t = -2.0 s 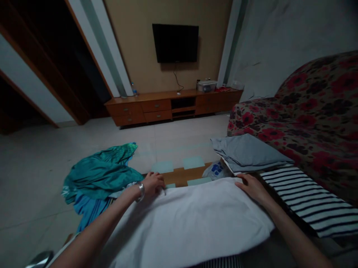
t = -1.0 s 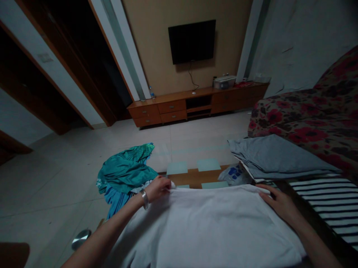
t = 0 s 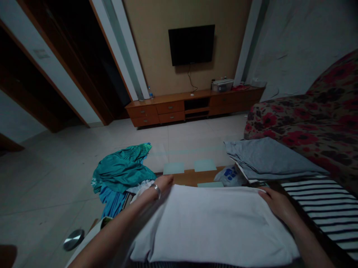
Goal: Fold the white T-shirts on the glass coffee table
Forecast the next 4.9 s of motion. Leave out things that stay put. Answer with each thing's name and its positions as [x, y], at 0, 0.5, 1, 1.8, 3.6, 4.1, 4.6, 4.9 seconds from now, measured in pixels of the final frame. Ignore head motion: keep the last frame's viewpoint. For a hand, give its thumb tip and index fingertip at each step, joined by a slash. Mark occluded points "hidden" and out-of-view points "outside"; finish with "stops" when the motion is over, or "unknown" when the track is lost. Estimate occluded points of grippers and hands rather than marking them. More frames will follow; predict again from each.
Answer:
white T-shirt: [199, 225] [189, 227] [189, 247] [181, 245] [163, 245] stops
left hand: [172, 182]/[172, 183] [190, 215]/[187, 196] [151, 256]/[157, 239] [102, 264]/[106, 242] outside outside outside outside
right hand: [261, 192]/[259, 190] [240, 212]/[235, 197] unknown

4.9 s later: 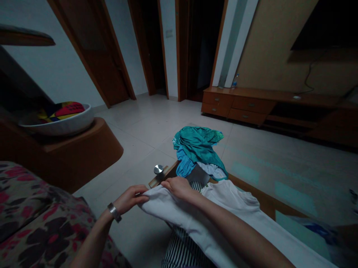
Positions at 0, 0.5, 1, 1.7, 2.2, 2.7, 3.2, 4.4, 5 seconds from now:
left hand: [150, 198]/[147, 201] [146, 187]/[144, 192] [150, 193]/[148, 195] [169, 190]/[174, 174] [167, 184]/[171, 185] [170, 185]/[167, 187] [171, 178]/[168, 179] [162, 175]/[157, 180] [161, 184]/[159, 183]
right hand: [162, 183]/[167, 186] [179, 172]/[178, 176] [182, 182]/[182, 181] [176, 197]/[176, 188] [180, 200]/[179, 194] [188, 198]/[188, 195] [186, 199]/[187, 196] [190, 190]/[189, 190] [189, 193]/[190, 194]

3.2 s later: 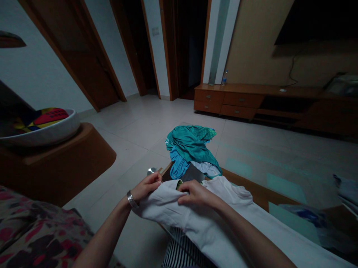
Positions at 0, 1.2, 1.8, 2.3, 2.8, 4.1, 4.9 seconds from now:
left hand: [163, 183]/[160, 184] [154, 179]/[150, 185] [153, 189]/[152, 187] [152, 203]/[154, 207] [172, 199]/[174, 200] [164, 180]/[161, 183] [149, 211]/[153, 201]
right hand: [180, 203]/[181, 199] [184, 192]/[184, 192] [183, 195]/[184, 196] [179, 188]/[177, 191] [178, 191]/[176, 191] [167, 202]/[166, 201] [169, 211]/[164, 195]

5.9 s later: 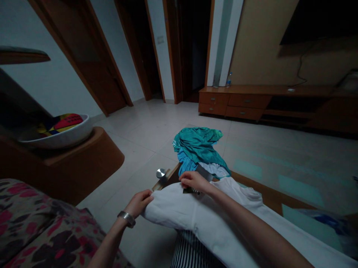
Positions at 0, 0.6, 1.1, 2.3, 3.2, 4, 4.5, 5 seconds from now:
white T-shirt: [245, 223] [245, 224] [246, 223] [245, 227] [245, 228] [252, 224] [258, 221] [259, 215]
left hand: [156, 198]/[152, 203] [162, 202]/[164, 194] [158, 212]/[162, 208] [158, 198]/[157, 197] [169, 174]/[166, 172] [215, 182]/[213, 175] [227, 186]/[223, 180] [230, 184]/[233, 173]
right hand: [182, 181]/[180, 182] [178, 201]/[175, 205] [177, 189]/[176, 189] [171, 189]/[166, 192] [224, 183]/[220, 176] [255, 196]/[252, 187] [258, 194]/[255, 190] [259, 190]/[257, 186]

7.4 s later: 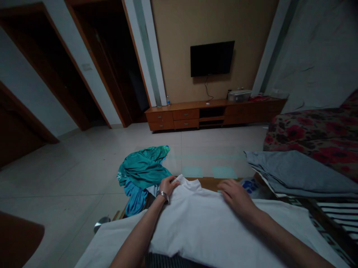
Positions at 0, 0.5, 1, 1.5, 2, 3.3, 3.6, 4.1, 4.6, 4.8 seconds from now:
white T-shirt: [201, 223] [194, 216] [191, 217] [192, 215] [193, 219] [208, 225] [207, 218] [207, 223] [207, 223] [206, 230]
left hand: [179, 182]/[178, 182] [175, 181]/[174, 180] [167, 190]/[171, 182] [163, 188]/[163, 191] [164, 188]/[162, 189] [187, 195]/[195, 192] [200, 186]/[200, 187] [213, 205]/[210, 190] [132, 226]/[128, 217] [91, 262]/[81, 259]
right hand: [221, 192]/[217, 190] [180, 179]/[178, 178] [177, 182]/[177, 178] [175, 177]/[174, 174] [190, 181]/[189, 180] [305, 222]/[297, 214] [309, 227]/[299, 216] [278, 223]/[274, 209] unknown

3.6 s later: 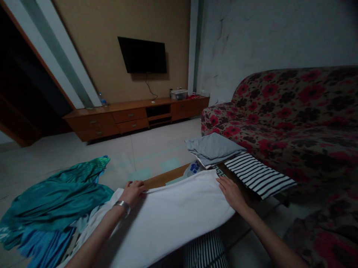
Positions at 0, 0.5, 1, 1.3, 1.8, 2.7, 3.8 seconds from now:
white T-shirt: [151, 222] [149, 228] [149, 228] [153, 234] outside [175, 224] [164, 224]
left hand: [145, 192]/[146, 193] [159, 205]/[156, 191] outside outside outside outside/[113, 255] [156, 220]/[157, 205]
right hand: [221, 185]/[217, 180] [206, 192]/[203, 183] unknown

